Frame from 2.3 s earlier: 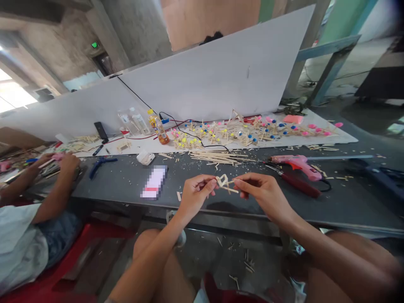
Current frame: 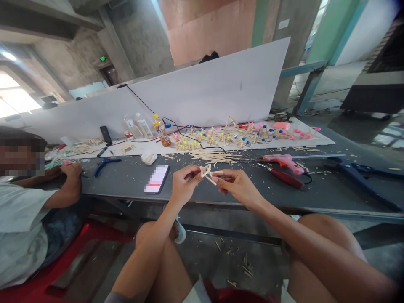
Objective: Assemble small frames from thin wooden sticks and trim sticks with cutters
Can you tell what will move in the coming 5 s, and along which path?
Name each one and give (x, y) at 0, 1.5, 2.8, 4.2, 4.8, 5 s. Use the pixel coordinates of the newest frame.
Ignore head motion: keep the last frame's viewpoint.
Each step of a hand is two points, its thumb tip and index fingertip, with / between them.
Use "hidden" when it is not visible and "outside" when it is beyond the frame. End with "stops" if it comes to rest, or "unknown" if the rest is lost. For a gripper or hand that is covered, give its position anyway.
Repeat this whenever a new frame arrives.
right hand: (212, 179)/(209, 179) (216, 175)/(221, 178) (219, 173)/(223, 176) (218, 165)/(215, 173) (213, 174)/(212, 179) (213, 174)/(212, 179)

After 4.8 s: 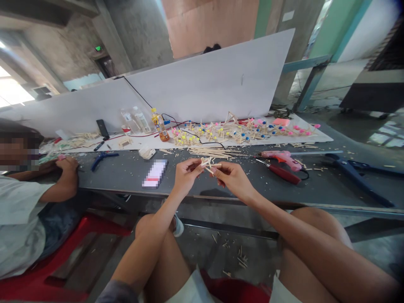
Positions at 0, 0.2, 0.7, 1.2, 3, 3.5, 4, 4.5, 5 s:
small wooden stick frame: (207, 164) (207, 164) (205, 169) (204, 169) (184, 162) (186, 162) stops
thin wooden stick: hidden hidden hidden hidden hidden hidden hidden (245, 157) (221, 153)
left hand: (206, 165)/(206, 162) (206, 164)/(205, 162) (205, 168)/(204, 168) (204, 170)/(204, 167) (183, 162)/(184, 162) (198, 158)/(201, 155) (210, 161)/(211, 161) (251, 157)/(245, 158) (224, 150)/(226, 150)
right hand: (211, 169)/(210, 174) (212, 168)/(210, 174) (214, 168)/(214, 170) (214, 168)/(214, 170) (228, 170)/(227, 172) (315, 149)/(313, 152) unknown

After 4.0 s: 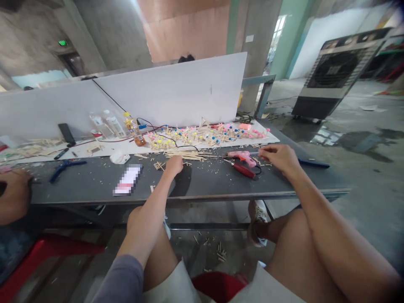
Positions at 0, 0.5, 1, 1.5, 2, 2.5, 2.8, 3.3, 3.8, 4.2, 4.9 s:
short wooden stick: hidden (211, 160) (212, 157) (213, 156) (213, 157) (213, 159) (213, 163) (212, 170) (219, 167) (222, 168) (211, 165)
thin wooden stick: hidden (207, 158) (190, 156) (206, 158) (209, 159) (211, 162) (208, 158) (208, 169) hidden hidden hidden
left hand: (183, 164)/(184, 164) (210, 158)/(208, 159) (191, 153)/(194, 153) (211, 156)/(213, 160) (214, 159)/(214, 161) (212, 163)/(212, 167) (211, 162)/(209, 168) (217, 167)/(214, 175) (198, 160)/(199, 164) (190, 159)/(191, 160) (214, 169)/(211, 158)

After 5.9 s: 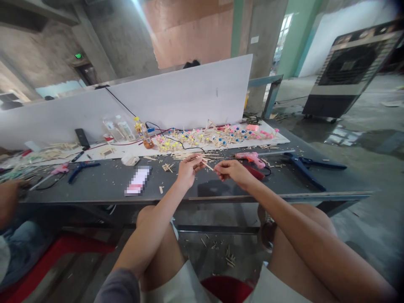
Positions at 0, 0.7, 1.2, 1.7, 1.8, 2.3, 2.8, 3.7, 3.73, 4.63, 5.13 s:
short wooden stick: hidden hidden hidden (218, 161) (219, 161) (225, 154) (259, 134) (236, 150) (236, 150) (223, 155) (208, 166)
long wooden stick: (208, 166) (204, 164) (213, 167) (215, 165) (216, 166) (222, 158) (256, 140) (237, 157) (236, 157) (222, 159) (207, 170)
left hand: (203, 157)/(201, 156) (199, 159)/(197, 159) (215, 166)/(213, 164) (210, 170)/(207, 176) (214, 173)/(214, 171) (222, 175)/(221, 173) (227, 215)/(230, 223) (216, 190)/(224, 189) (213, 187)/(222, 186) unknown
right hand: (213, 168)/(216, 172) (232, 181)/(225, 179) (217, 168)/(217, 173) (218, 166)/(223, 171) (218, 166)/(222, 170) (223, 158)/(226, 163) (254, 137)/(254, 144) (233, 152)/(236, 155) (233, 152)/(236, 156) (224, 159)/(226, 163) (210, 169)/(213, 174)

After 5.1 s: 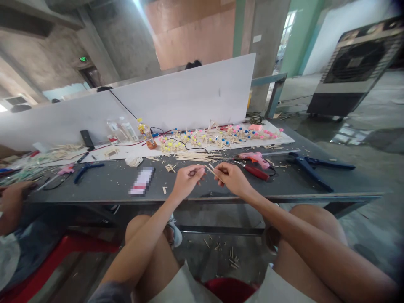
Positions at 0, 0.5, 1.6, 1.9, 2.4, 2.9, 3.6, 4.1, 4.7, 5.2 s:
long wooden stick: (211, 171) (210, 168) (214, 169) (214, 168) (215, 167) (214, 167) (216, 165) (209, 159) (202, 155) (203, 153)
large dark blue cutters: (312, 167) (312, 167) (312, 167) (312, 167) (312, 167) (312, 167) (312, 167) (312, 167) (311, 153) (219, 177)
left hand: (202, 169)/(204, 168) (214, 170)/(212, 168) (214, 169)/(212, 164) (213, 168)/(212, 164) (210, 166)/(210, 164) (211, 167)/(210, 163) (204, 161)/(203, 158) (198, 157)/(196, 154) (191, 152)/(188, 150) (194, 152)/(192, 151)
right hand: (214, 170)/(216, 174) (215, 171)/(216, 175) (217, 169)/(213, 169) (216, 169)/(213, 169) (216, 170)/(215, 167) (217, 168)/(215, 171) (265, 143)/(268, 143) unknown

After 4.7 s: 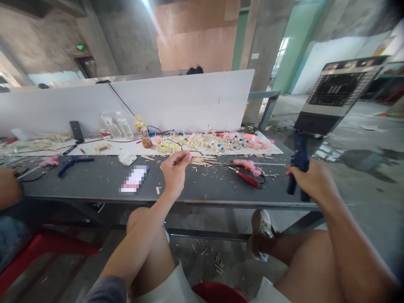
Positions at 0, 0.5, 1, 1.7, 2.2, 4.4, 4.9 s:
long wooden stick: (201, 157) (203, 156) (199, 155) (203, 156) (204, 157) (203, 182) (203, 179)
large dark blue cutters: (300, 163) (218, 179) (212, 177) (211, 176) (212, 176) (305, 169) (312, 176)
left hand: (191, 154)/(189, 152) (194, 154)/(192, 152) (191, 152)/(188, 150) (198, 156)/(195, 154) (199, 156)/(197, 155) (207, 177)/(202, 177) (206, 186)/(207, 179)
right hand: (290, 169)/(290, 170) (210, 182)/(209, 179) (204, 180)/(203, 177) (202, 178)/(202, 177) (203, 178)/(203, 179) (289, 168)/(297, 172) (288, 169)/(304, 169)

